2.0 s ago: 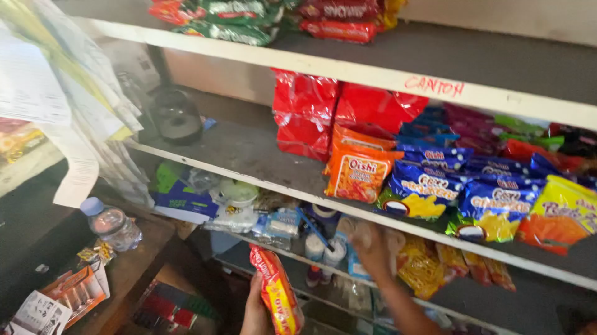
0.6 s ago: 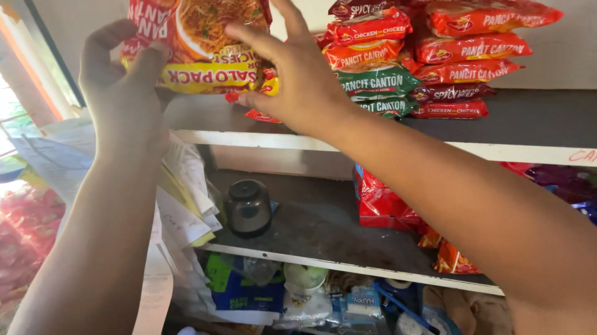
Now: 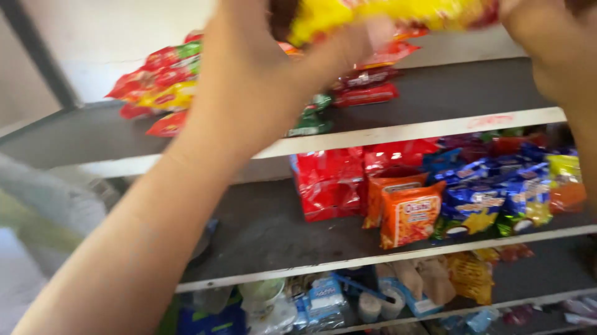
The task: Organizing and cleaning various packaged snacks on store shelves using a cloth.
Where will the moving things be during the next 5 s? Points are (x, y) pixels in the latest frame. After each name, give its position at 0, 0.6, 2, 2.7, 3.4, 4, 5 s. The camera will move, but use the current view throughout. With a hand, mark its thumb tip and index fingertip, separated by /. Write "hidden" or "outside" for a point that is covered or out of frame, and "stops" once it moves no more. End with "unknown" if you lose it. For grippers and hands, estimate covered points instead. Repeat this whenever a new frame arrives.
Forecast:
red and yellow Kasalo noodle pack: (392, 13) (426, 91) hidden hidden hidden hidden hidden
peach cleaning cloth: (422, 279) (422, 279) (427, 262) (508, 306) (505, 305) (510, 314) (500, 262)
yellow Xtra Big noodle pack: (469, 274) (469, 274) (469, 274) (469, 274) (469, 274) (473, 256) (453, 248)
left hand: (366, 38)/(323, 3) (373, 115)/(365, 104) (443, 264)/(432, 244) (494, 282)/(481, 267) (491, 276)/(478, 267) (489, 270)/(473, 252) (450, 260)/(446, 259)

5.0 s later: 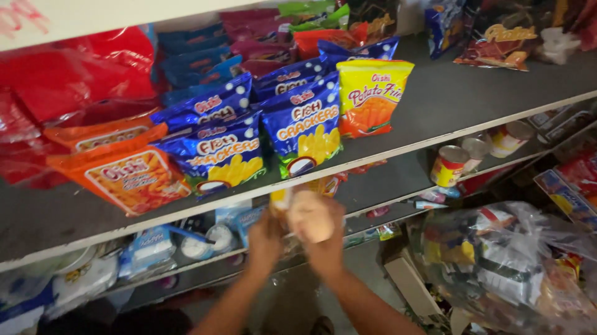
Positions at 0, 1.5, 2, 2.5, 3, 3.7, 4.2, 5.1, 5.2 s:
peach cleaning cloth: (312, 218) (272, 321) (269, 276) (159, 307) outside hidden outside (122, 305) (247, 246)
yellow Xtra Big noodle pack: (287, 197) (204, 334) outside outside outside hidden hidden hidden hidden
left hand: (275, 216)/(276, 212) outside outside/(167, 303) outside/(161, 308) outside unknown
right hand: (304, 224)/(319, 202) (254, 307)/(248, 281) (247, 296)/(273, 253) (157, 321)/(146, 296) outside/(193, 313) unknown

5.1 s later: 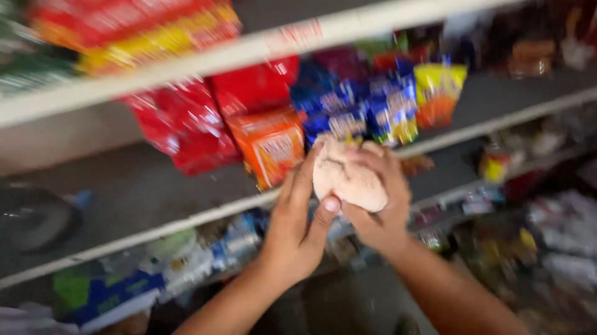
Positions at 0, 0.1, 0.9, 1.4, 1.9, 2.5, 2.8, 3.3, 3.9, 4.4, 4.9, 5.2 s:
peach cleaning cloth: (347, 177) (357, 201) (414, 276) (381, 234) (342, 224) (329, 256) (299, 276) (269, 280) (324, 215) stops
yellow Xtra Big noodle pack: (355, 209) (355, 209) (357, 212) (348, 221) (323, 267) (295, 274) (283, 298) (277, 308) (237, 312) (259, 260) outside outside
left hand: (337, 196)/(318, 146) (342, 207)/(342, 190) (339, 200)/(331, 195) (335, 237)/(327, 221) (319, 296)/(309, 267) (282, 288)/(276, 269) (264, 276)/(279, 261) (260, 275)/(282, 264) (213, 312)/(239, 291) (217, 291)/(197, 265) (56, 81)/outside (13, 6)/outside
right hand: (341, 196)/(356, 156) (374, 211)/(365, 189) (419, 263)/(414, 262) (377, 237)/(382, 225) (328, 236)/(330, 223) (328, 242)/(318, 243) (295, 278)/(290, 268) (268, 296)/(263, 278) (284, 321)/(272, 264) (286, 286)/(276, 262) (184, 37)/outside outside

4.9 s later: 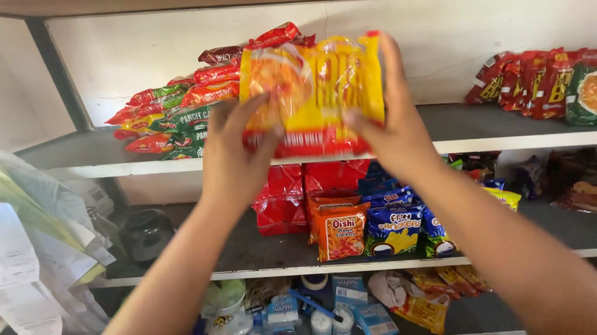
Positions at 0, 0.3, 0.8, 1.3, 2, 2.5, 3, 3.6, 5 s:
peach cleaning cloth: (387, 287) (387, 287) (387, 287) (387, 287) (387, 287) (387, 287) (387, 287) (395, 294) (412, 319)
yellow Xtra Big noodle pack: (312, 95) (298, 95) (297, 93) (291, 92) (293, 90) (284, 86) stops
yellow Xtra Big noodle pack: (422, 311) (422, 311) (422, 311) (422, 311) (422, 311) (422, 311) (422, 311) (422, 311) (399, 306)
left hand: (276, 135)/(262, 98) (257, 96)/(258, 80) (285, 113)/(265, 87) (275, 111)/(256, 80) (281, 122)/(265, 85) (338, 167)/(340, 138) (384, 319)/(389, 307) (395, 293)/(390, 283) (401, 314)/(402, 310)
right hand: (347, 120)/(377, 45) (317, 88)/(318, 65) (313, 112)/(313, 82) (308, 112)/(313, 82) (313, 110)/(328, 64) (332, 186)/(336, 153) (408, 328)/(402, 305) outside/(424, 334) (409, 326)/(415, 302)

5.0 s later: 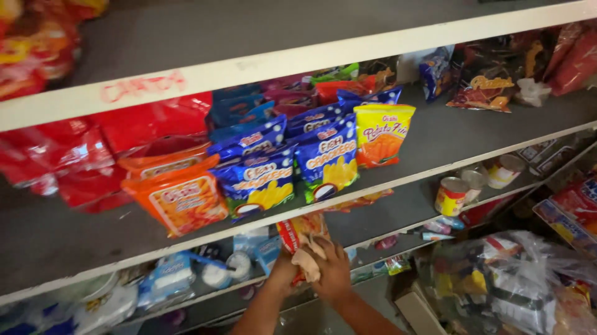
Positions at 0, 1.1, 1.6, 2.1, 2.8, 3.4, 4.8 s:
peach cleaning cloth: (309, 261) (289, 238) (328, 271) (313, 216) stops
yellow Xtra Big noodle pack: (303, 237) (263, 289) (289, 284) (277, 294) outside outside outside
left hand: (304, 244)/(307, 237) (242, 297)/(254, 281) (270, 278)/(274, 269) (272, 307)/(253, 275) outside (185, 24)/outside (174, 15)/(174, 9)
right hand: (309, 262)/(313, 238) (295, 235)/(280, 235) (319, 264)/(303, 259) (308, 234)/(314, 213) outside outside (193, 14)/outside

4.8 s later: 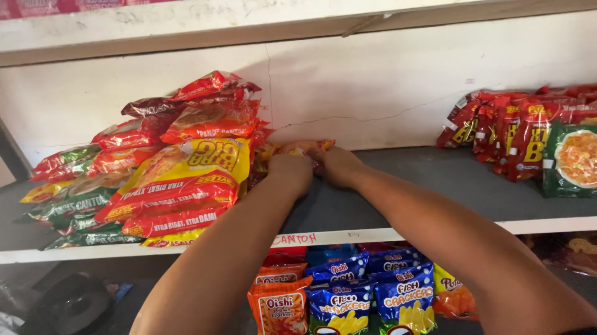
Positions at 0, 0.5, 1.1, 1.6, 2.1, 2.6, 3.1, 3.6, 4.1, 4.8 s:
left hand: (304, 170)/(303, 164) (318, 158)/(325, 149) outside outside outside outside/(386, 333) outside outside outside outside
right hand: (316, 168)/(308, 153) (323, 149)/(320, 117) outside outside outside outside outside outside outside outside

